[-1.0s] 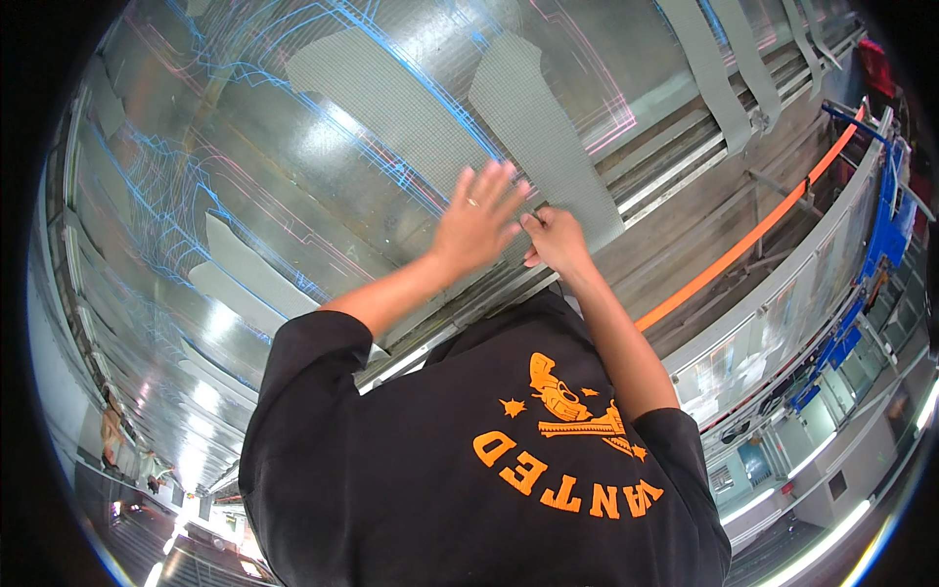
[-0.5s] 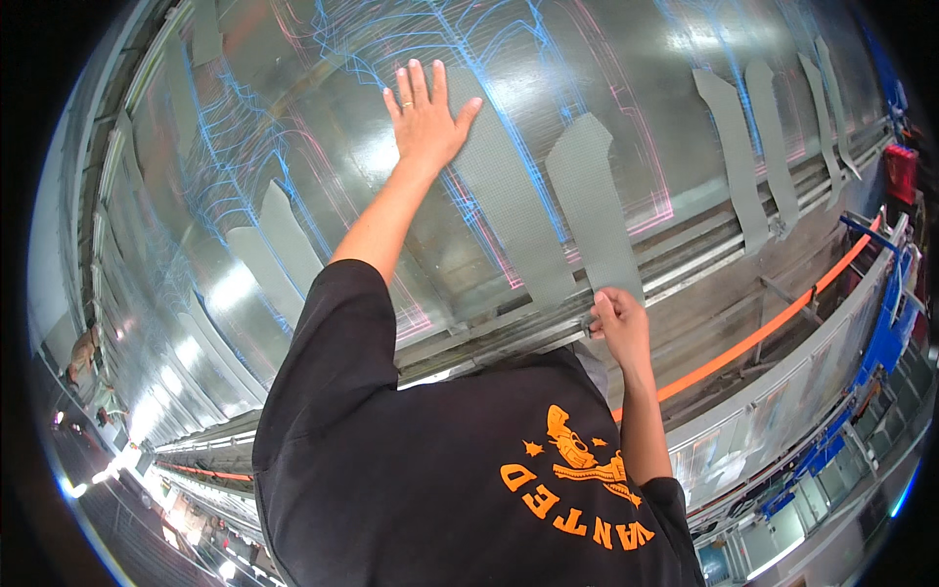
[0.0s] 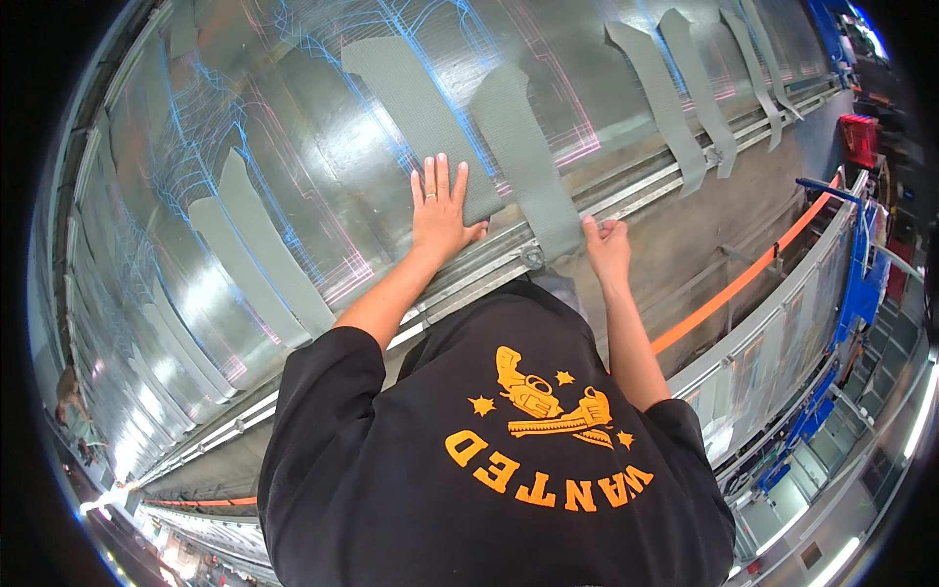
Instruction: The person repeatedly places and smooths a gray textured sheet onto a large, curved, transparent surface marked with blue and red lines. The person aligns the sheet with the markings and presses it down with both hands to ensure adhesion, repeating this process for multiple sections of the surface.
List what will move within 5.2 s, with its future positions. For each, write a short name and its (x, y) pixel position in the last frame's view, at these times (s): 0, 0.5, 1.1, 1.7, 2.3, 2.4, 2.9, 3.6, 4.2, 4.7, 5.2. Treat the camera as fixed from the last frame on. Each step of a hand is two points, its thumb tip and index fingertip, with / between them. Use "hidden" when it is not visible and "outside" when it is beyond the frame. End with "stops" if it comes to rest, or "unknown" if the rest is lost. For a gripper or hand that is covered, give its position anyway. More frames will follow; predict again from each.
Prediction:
gray textured sheet: (527, 160) (530, 177) (524, 211) (559, 75) (559, 79) (562, 72) (554, 86) (482, 98) stops
left hand: (484, 228)/(462, 165) (468, 228)/(494, 202) (499, 135)/(515, 134) (568, 145)/(559, 154) (568, 176)/(530, 145) (577, 172)/(554, 148) (527, 194)/(523, 194) (520, 210)/(521, 221) (516, 210)/(522, 225) stops
right hand: (586, 219)/(605, 221) (571, 229)/(565, 236) (584, 299)/(592, 295) (558, 3)/(561, 7) (570, 9)/(570, 24) (582, 4)/(574, 22) (569, 18)/(561, 33) (442, 26)/(447, 27) stops

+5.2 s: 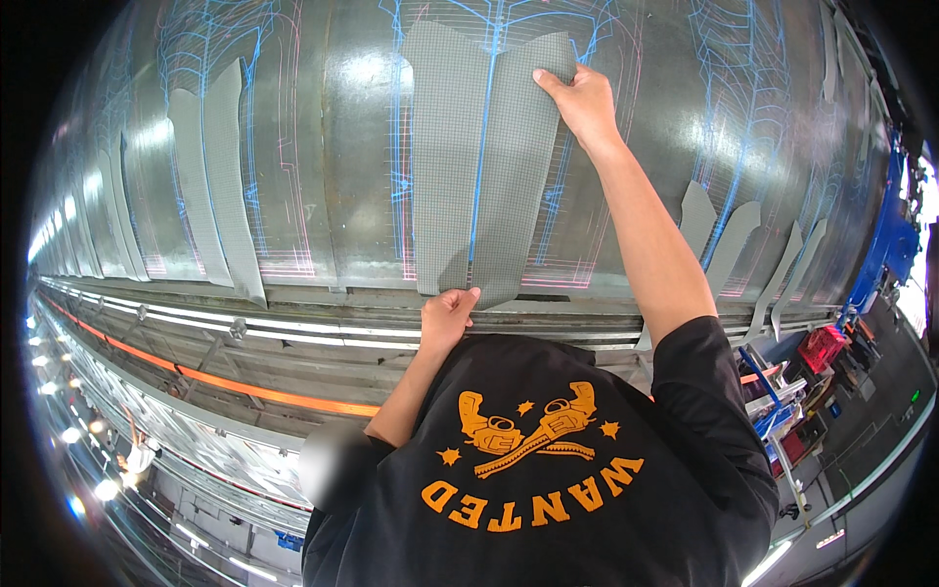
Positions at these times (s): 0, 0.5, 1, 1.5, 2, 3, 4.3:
left hand: (476, 290)/(473, 306) (477, 288)/(473, 306) (477, 288)/(473, 308) (476, 287)/(471, 308) (475, 288)/(464, 309) (503, 127)/(505, 77) (572, 103)/(573, 54)
right hand: (538, 75)/(543, 74) (538, 73)/(546, 75) (537, 75)/(548, 77) (536, 75)/(547, 76) (535, 75)/(545, 78) (535, 73)/(546, 84) (597, 114)/(596, 117)

